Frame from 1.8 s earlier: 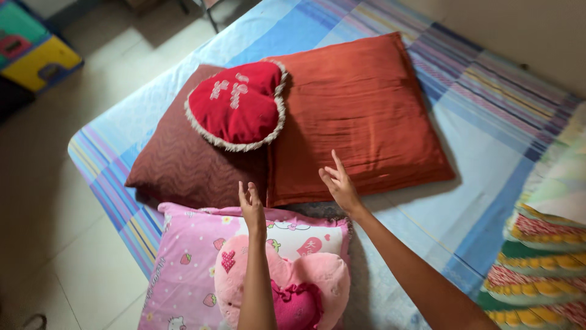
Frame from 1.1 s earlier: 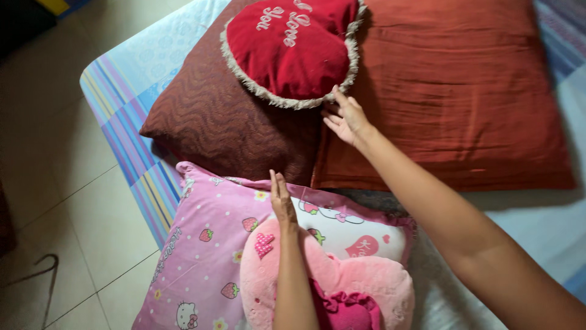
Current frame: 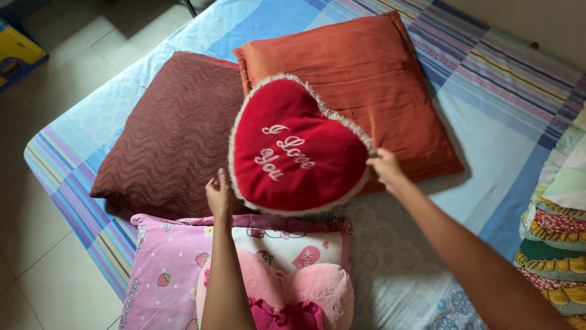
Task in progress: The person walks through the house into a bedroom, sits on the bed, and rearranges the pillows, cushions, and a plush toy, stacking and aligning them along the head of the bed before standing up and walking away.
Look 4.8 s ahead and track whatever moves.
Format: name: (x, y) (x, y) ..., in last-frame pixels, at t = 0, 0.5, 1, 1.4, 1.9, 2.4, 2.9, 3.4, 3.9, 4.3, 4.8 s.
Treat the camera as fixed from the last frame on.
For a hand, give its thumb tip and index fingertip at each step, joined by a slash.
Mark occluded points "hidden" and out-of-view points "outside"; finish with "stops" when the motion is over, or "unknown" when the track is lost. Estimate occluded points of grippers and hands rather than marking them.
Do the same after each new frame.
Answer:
red "I Love You" heart pillow: (295, 151) (311, 157) (400, 163) (558, 194) outside outside outside outside stops
left hand: (222, 171)/(213, 180) (284, 162)/(265, 159) (334, 152)/(337, 158) (512, 158)/(474, 148) outside outside outside outside (489, 191)/(458, 166) (314, 236)/(292, 221) (229, 287)/(195, 290)
right hand: (368, 161)/(366, 155) (354, 170)/(356, 172) (477, 187)/(460, 183) outside outside outside outside outside (546, 215)/(549, 188) (370, 250)/(382, 213) (337, 294)/(347, 281)

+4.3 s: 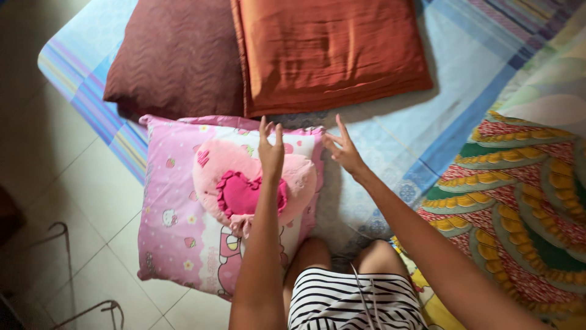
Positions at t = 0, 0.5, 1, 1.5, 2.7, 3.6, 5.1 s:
pink heart pillow: (252, 188) (255, 188) (317, 142) (462, 114) outside outside outside
rust-orange square cushion: (330, 44) (330, 44) (330, 44) (330, 44) (330, 44) (330, 44) (318, 10)
left hand: (279, 128)/(264, 118) (219, 174)/(194, 177) (276, 110)/(269, 112) (433, 47)/(421, 64) outside (555, 74)/(521, 55) (263, 62)/(238, 70)
right hand: (323, 140)/(340, 116) (302, 182)/(314, 178) (375, 155)/(379, 154) (575, 164)/(566, 156) outside outside (374, 67)/(387, 86)

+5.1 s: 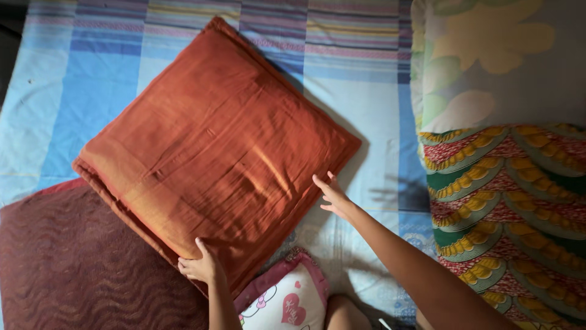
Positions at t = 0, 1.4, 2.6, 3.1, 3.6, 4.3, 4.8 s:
rust-orange square cushion: (218, 156) (267, 13) (356, 82) (369, 117) (357, 116) (454, 69) (461, 59)
left hand: (198, 237)/(176, 259) (415, 29)/(387, 35) (314, 163)/(306, 174) (284, 184)/(279, 190) (290, 163)/(287, 174) (317, 107)/(311, 111) (399, 121)/(374, 109)
right hand: (313, 178)/(330, 173) (391, 151)/(415, 111) (485, 75)/(484, 82) (502, 150)/(497, 153) (450, 103)/(468, 105) outside (571, 61)/(584, 64)

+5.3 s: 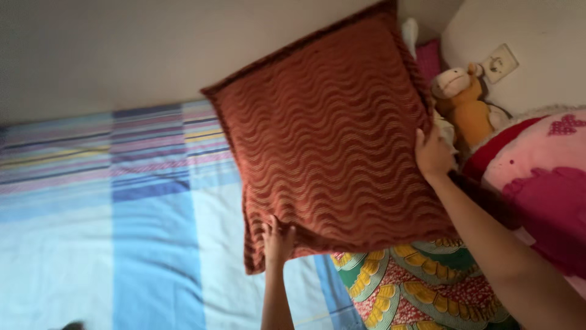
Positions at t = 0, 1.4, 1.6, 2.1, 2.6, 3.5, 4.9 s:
left hand: (295, 227)/(270, 214) (307, 314)/(277, 290) outside/(275, 316) outside outside outside unknown
right hand: (418, 132)/(434, 128) (417, 326)/(432, 279) (426, 325)/(432, 273) outside/(371, 315) outside outside outside

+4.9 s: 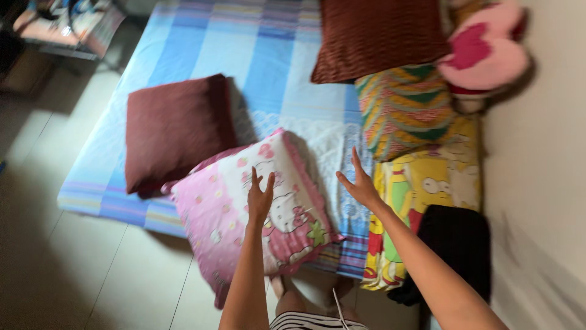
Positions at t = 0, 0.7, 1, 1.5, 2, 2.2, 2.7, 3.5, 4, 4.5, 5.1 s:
pink Hello Kitty pillow: (252, 211) (252, 211) (260, 214) (261, 215) (264, 213) (302, 198) (411, 160) (401, 144) (394, 150) (392, 128) (389, 134)
left hand: (273, 176)/(251, 167) (193, 230)/(190, 233) (201, 243)/(200, 248) (203, 243)/(199, 254) (189, 225)/(180, 239) (221, 199)/(214, 213) (317, 146)/(314, 155) (324, 145)/(320, 145) (328, 186)/(330, 200) (321, 162)/(323, 169) (345, 171)/(329, 170)
right hand: (336, 175)/(356, 147) (295, 184)/(312, 171) (308, 186)/(324, 178) (307, 183)/(322, 186) (311, 166)/(327, 174) (370, 154)/(386, 164) (509, 124)/(522, 138) (485, 111)/(497, 109) (470, 162)/(486, 165) (451, 105)/(457, 106) (444, 138)/(471, 128)

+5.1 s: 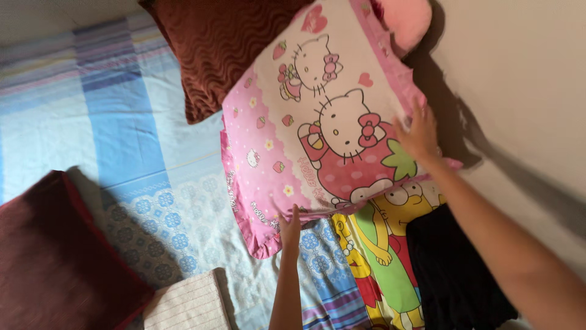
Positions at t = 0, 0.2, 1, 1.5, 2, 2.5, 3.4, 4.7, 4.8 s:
maroon wavy-patterned cushion: (60, 261) (60, 261) (60, 261) (60, 261) (60, 261) (60, 261) (70, 275) (91, 266) (96, 258)
left hand: (297, 205)/(278, 210) (276, 207)/(262, 205) outside outside outside outside outside outside outside
right hand: (390, 119)/(415, 93) (388, 139)/(402, 114) (288, 254)/(299, 189) outside outside outside (79, 248)/(123, 229) (98, 244)/(115, 242) (106, 245)/(122, 247)

